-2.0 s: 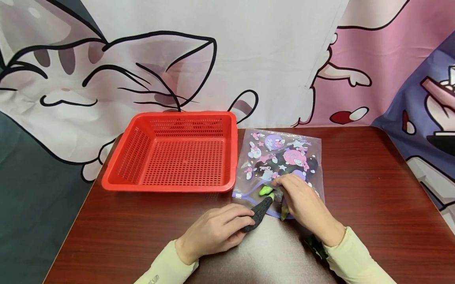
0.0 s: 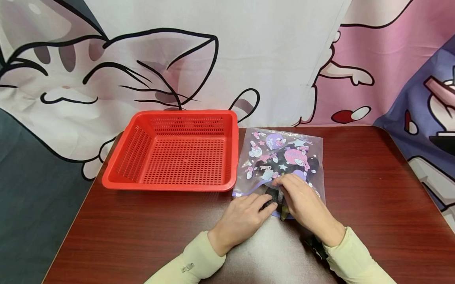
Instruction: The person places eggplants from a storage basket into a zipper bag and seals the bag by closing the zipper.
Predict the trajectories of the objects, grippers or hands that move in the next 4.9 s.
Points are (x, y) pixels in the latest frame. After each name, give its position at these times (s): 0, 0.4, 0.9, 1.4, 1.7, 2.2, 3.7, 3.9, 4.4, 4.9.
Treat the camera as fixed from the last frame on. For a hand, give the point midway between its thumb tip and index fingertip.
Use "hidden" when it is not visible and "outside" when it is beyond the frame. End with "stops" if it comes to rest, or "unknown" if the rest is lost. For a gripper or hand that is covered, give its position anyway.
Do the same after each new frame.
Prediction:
dark eggplant with bright green stem: (272, 193) (274, 190) (275, 186) (276, 184) (277, 183) (279, 181) (280, 182) hidden hidden hidden
left hand: (273, 208) (271, 202) (272, 199) (275, 200) (275, 200) (274, 202) (231, 203) (232, 204) (242, 189) (244, 184)
right hand: (278, 187) (278, 187) (278, 187) (279, 187) (279, 187) (278, 188) (309, 211) (319, 203) (339, 182) (322, 188)

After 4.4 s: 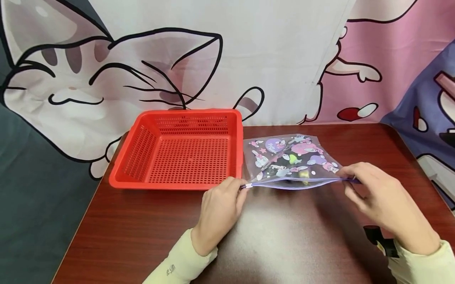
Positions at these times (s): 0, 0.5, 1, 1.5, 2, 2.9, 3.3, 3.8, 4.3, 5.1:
clear cartoon-print zipper bag: (289, 159) (288, 162) (294, 165) stops
right hand: (346, 181) (328, 187) (277, 185) (251, 183) (253, 182) (257, 180) (258, 180) (260, 180) stops

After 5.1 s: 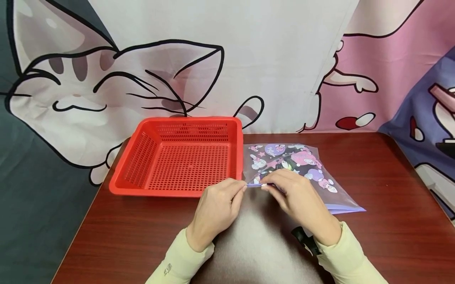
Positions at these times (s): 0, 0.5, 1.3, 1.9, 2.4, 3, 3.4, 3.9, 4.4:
right hand: (261, 187) (261, 189) (258, 188) (260, 187) (263, 187) (266, 187) (268, 186) (270, 186) (273, 186)

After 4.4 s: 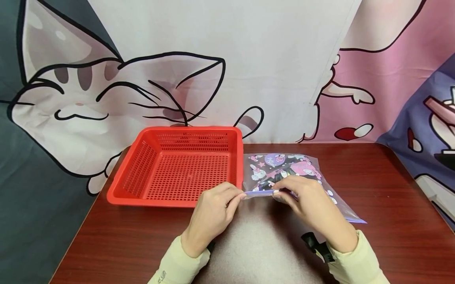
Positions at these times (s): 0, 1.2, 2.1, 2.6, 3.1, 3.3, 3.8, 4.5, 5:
right hand: (274, 195) (281, 193) (285, 192) (286, 191) (289, 190) (290, 190) (293, 190) (296, 191) (299, 190)

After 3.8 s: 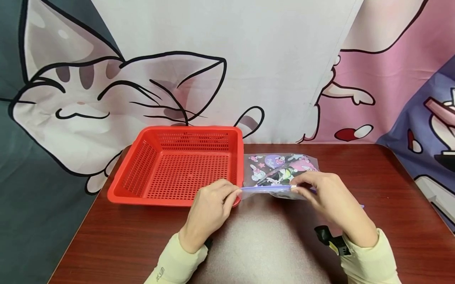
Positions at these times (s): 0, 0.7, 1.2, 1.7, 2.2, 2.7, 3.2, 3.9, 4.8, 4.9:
right hand: (293, 190) (296, 190) (299, 190) (303, 193) (309, 192) (311, 192) (314, 193) (318, 192) (323, 192) (324, 192)

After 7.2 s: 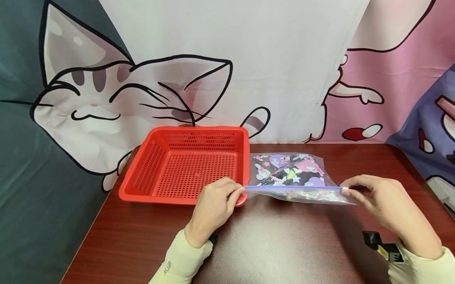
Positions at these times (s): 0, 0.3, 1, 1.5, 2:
clear cartoon-print zipper bag: (293, 177) (293, 177) (293, 177) (293, 182) (292, 188)
left hand: (244, 191) (243, 191) (245, 192) (248, 210) (244, 233)
right hand: (344, 192) (345, 191) (351, 191) (353, 207) (349, 230)

